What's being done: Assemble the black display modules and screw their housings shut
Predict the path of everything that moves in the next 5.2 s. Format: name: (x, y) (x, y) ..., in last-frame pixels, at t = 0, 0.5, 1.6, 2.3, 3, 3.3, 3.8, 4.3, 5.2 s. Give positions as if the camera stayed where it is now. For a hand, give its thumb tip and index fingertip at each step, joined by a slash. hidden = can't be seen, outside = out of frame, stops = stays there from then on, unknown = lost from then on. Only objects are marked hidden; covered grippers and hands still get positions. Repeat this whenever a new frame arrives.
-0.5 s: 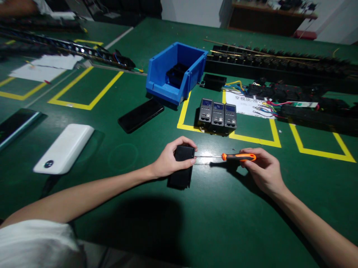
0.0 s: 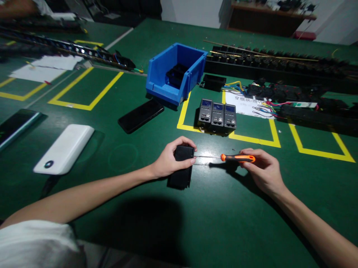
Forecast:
right hand: (242, 163)/(245, 155) (242, 163)/(244, 155) (244, 162)/(244, 159) (239, 169)/(239, 161) (240, 167)/(239, 161) (240, 165)/(238, 161) stops

